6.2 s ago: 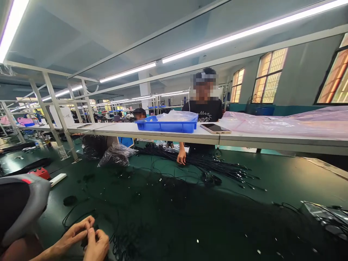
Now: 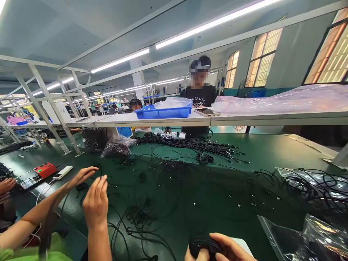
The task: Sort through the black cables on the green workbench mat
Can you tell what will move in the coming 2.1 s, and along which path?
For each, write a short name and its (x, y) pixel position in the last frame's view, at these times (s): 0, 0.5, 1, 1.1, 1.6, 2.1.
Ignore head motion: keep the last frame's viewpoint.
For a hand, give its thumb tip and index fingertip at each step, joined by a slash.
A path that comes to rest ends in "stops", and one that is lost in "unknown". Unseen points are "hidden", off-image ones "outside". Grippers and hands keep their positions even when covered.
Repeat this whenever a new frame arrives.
coiled black cable: (204, 247) (205, 227) (183, 203) (181, 200) (192, 207) (176, 196)
left hand: (102, 172)/(107, 176) (135, 180)/(138, 176) (142, 197)/(150, 192) (146, 190)/(154, 188) (186, 222)/(190, 197) (175, 203)/(185, 194)

